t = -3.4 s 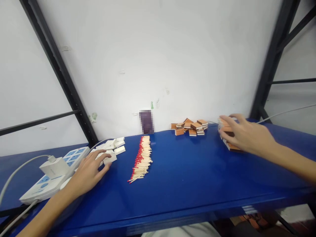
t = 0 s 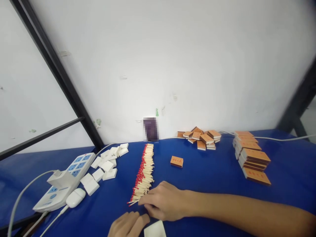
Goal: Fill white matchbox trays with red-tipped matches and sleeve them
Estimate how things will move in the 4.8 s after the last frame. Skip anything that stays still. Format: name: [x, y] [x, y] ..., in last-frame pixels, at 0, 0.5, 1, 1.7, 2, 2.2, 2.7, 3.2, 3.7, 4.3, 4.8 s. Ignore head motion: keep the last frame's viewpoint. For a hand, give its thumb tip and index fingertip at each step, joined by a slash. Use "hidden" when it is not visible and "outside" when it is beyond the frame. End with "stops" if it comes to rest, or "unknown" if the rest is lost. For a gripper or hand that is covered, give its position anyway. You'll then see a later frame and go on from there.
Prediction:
white matchbox tray: [155, 230] [148, 225] [138, 231] stops
small bunch of red-tipped matches: [135, 201] [134, 202] [135, 203] [140, 208] [139, 209] [139, 210] [140, 210] stops
right hand: [148, 208]/[142, 207] [147, 207]/[137, 205] [147, 210]/[135, 207] [150, 207]/[146, 209] [151, 212]/[148, 215] [150, 214]/[145, 216] [148, 212]/[142, 213] [149, 208]/[144, 210] [149, 207]/[140, 204] stops

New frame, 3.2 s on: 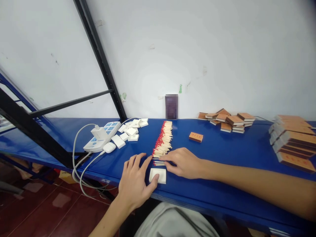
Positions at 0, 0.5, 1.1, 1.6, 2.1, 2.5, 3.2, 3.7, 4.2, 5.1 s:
left hand: [156, 174]/[153, 158] [158, 175]/[155, 158] [158, 175]/[156, 160] [159, 178]/[157, 162] [159, 180]/[156, 163] [157, 180]/[156, 168] [157, 178]/[154, 164] [157, 178]/[155, 164] [157, 178]/[155, 164] [160, 178]/[155, 158]
right hand: [166, 164]/[162, 165] [167, 164]/[158, 161] [167, 164]/[157, 160] [167, 165]/[158, 162] [167, 165]/[160, 165] [166, 165]/[160, 165] [167, 167]/[159, 167] [167, 167]/[160, 166] [166, 166]/[157, 164] [166, 164]/[157, 159]

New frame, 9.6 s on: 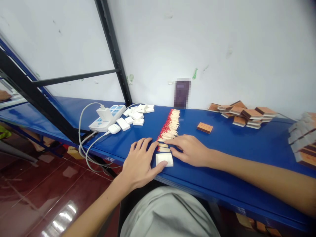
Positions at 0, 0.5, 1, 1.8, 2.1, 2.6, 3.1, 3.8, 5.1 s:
left hand: [165, 161]/[159, 145] [164, 160]/[159, 141] [163, 160]/[158, 143] [162, 161]/[158, 149] [161, 161]/[158, 152] [160, 160]/[158, 152] [160, 160]/[157, 154] [160, 159]/[158, 149] [160, 158]/[157, 145]
right hand: [171, 148]/[161, 142] [171, 150]/[163, 148] [171, 149]/[163, 146] [171, 154]/[163, 154] [171, 154]/[164, 156] [171, 154]/[162, 155] [171, 153]/[163, 154] [171, 153]/[163, 151] [171, 151]/[161, 147]

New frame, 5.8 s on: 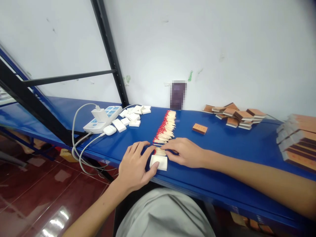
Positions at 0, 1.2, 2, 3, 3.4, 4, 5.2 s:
small bunch of red-tipped matches: [160, 151] [159, 152] [160, 152] [159, 152] [160, 152] [160, 151] [158, 158]
left hand: [157, 162]/[156, 149] [158, 166]/[153, 158] [162, 173]/[160, 157] [161, 171]/[162, 156] [161, 171]/[162, 157] [160, 170]/[161, 157] [158, 167]/[155, 157]
right hand: [166, 153]/[159, 152] [164, 154]/[161, 154] [164, 155]/[160, 154] [164, 153]/[165, 155] [172, 155]/[166, 154] [168, 154]/[168, 155] [164, 158]/[163, 159]

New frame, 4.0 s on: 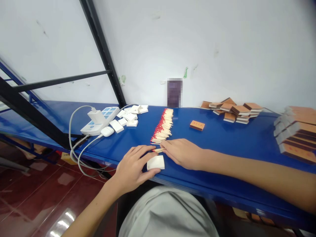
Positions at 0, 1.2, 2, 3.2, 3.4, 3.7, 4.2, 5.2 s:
small bunch of red-tipped matches: [158, 150] [156, 157] [154, 163] [155, 165] [154, 165] [154, 165] [154, 165] [154, 169]
right hand: [166, 152]/[166, 154] [162, 157]/[161, 158] [159, 161]/[161, 162] [164, 166]/[161, 167] [165, 168]/[160, 168] [164, 165]/[157, 165] [165, 166]/[160, 167] [164, 153]/[167, 156]

